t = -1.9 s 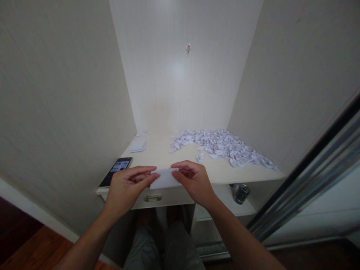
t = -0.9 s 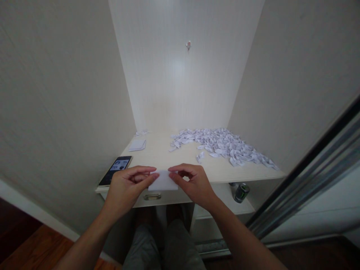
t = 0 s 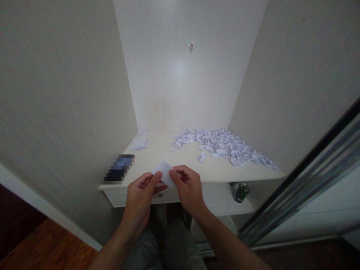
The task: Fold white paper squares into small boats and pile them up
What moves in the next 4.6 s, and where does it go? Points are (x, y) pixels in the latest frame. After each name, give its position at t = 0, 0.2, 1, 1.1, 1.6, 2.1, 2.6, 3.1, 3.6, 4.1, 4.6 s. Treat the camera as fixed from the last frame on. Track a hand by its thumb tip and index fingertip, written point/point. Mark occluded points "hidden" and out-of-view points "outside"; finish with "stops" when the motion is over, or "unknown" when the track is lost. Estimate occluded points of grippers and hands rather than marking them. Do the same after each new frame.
white folded paper: (165, 174) (166, 174) (173, 184) (175, 184) (178, 181) (178, 184) (173, 183) (172, 183) (174, 181) (179, 178) (176, 179)
left hand: (162, 172)/(163, 175) (160, 169)/(163, 172) (172, 177)/(172, 184) (173, 179)/(172, 187) (175, 184)/(173, 195) (169, 191)/(176, 184) (162, 188)/(168, 187) (167, 189)/(167, 191) (169, 180)/(167, 174) (173, 179)/(170, 173) (172, 178)/(170, 170)
right hand: (170, 170)/(168, 173) (171, 170)/(169, 174) (174, 172)/(173, 177) (174, 172)/(174, 178) (179, 169)/(179, 176) (180, 170)/(182, 178) (179, 190)/(177, 178) (176, 185)/(178, 193) (176, 181)/(183, 184) (180, 178)/(184, 171) (179, 176)/(178, 180)

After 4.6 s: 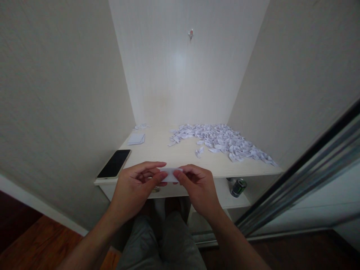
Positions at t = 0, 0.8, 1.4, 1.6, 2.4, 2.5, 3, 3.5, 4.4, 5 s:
white folded paper: (170, 175) (167, 171) (166, 172) (168, 169) (164, 165) (165, 167) (165, 163) (161, 161) stops
left hand: (167, 173)/(165, 165) (173, 175)/(173, 178) (175, 180)/(172, 188) (163, 172)/(160, 166) (164, 165)/(163, 159) (164, 163)/(163, 158) (164, 159)/(165, 155) (160, 156)/(159, 151) (155, 164)/(163, 158) (156, 163)/(163, 159)
right hand: (174, 172)/(173, 176) (173, 168)/(173, 176) (173, 171)/(172, 180) (173, 173)/(170, 173) (166, 169)/(167, 165) (165, 168)/(166, 164) (172, 161)/(168, 155) (165, 162)/(162, 159) (164, 158)/(162, 158) (165, 159)/(163, 161)

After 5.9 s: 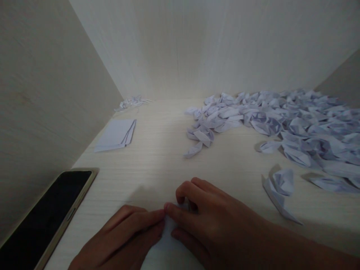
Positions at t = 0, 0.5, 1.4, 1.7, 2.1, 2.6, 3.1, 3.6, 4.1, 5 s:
white folded paper: (168, 232) (170, 236) (174, 226) (175, 228) (179, 243) (163, 243) (164, 243) (167, 249) (170, 258) outside
right hand: (174, 227)/(168, 220) (178, 223)/(171, 219) (177, 223)/(165, 193) (179, 232)/(168, 197) (176, 216)/(177, 214) (179, 250)/(169, 244) (174, 244)/(169, 246) (173, 247)/(159, 245) outside/(170, 247) outside

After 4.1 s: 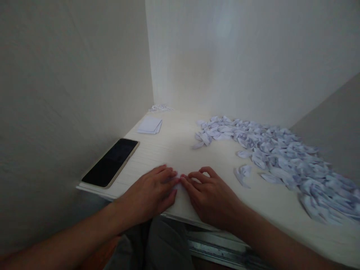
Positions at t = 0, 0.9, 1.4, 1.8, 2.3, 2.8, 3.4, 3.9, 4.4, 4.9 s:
white folded paper: (180, 185) (183, 192) (183, 202) (187, 202) (197, 188) (184, 157) (181, 154) (181, 155) (182, 158) (183, 160)
left hand: (175, 190)/(181, 182) (177, 182)/(179, 179) (183, 199)/(180, 192) (188, 187)/(183, 187) (207, 205)/(191, 196) (193, 169)/(184, 151) (190, 162)/(182, 147) (191, 162)/(183, 148) (191, 163)/(187, 158) (188, 161)/(176, 153)
right hand: (190, 193)/(181, 181) (188, 214)/(189, 189) (188, 220)/(188, 193) (187, 223)/(189, 193) (205, 191)/(203, 175) (188, 158)/(184, 150) (188, 158)/(182, 151) (188, 159)/(187, 156) (187, 158)/(196, 156) (188, 161)/(191, 154)

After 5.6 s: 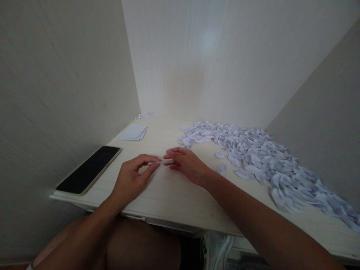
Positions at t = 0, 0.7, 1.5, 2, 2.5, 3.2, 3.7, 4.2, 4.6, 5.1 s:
white folded paper: (161, 161) (161, 161) (161, 169) (158, 164) (158, 163) (159, 165) (153, 157) (156, 154) (156, 156) (154, 161)
left hand: (159, 163)/(160, 163) (159, 164)/(155, 162) (156, 167)/(157, 162) (151, 161)/(147, 160) (152, 163)/(151, 161) (151, 173)/(153, 169) (147, 165)/(147, 164) (152, 162)/(147, 162) (152, 159)/(142, 156) (155, 165)/(150, 159)
right hand: (165, 155)/(166, 153) (160, 165)/(161, 161) (160, 171)/(163, 165) (166, 159)/(166, 161) (164, 158)/(165, 155) (164, 159)/(167, 158) (162, 163)/(162, 160) (162, 158)/(166, 158) (161, 160)/(165, 152) (157, 165)/(159, 162)

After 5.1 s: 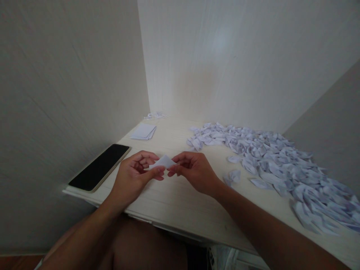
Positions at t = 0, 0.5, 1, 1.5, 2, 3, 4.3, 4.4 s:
white folded paper: (164, 163) (165, 162) (164, 177) (163, 175) (163, 175) (163, 186) (163, 170) (163, 170)
left hand: (166, 167)/(160, 161) (156, 161)/(158, 164) (157, 174)/(157, 173) (156, 176)/(162, 171) (155, 172)/(159, 171) (163, 181)/(168, 191) (163, 176)/(163, 173) (163, 175)/(161, 173)
right hand: (168, 167)/(169, 165) (172, 163)/(171, 166) (170, 173)/(169, 170) (170, 169)/(171, 170) (169, 172)/(166, 169) (170, 185)/(169, 181) (165, 176)/(162, 170) (164, 176)/(163, 170)

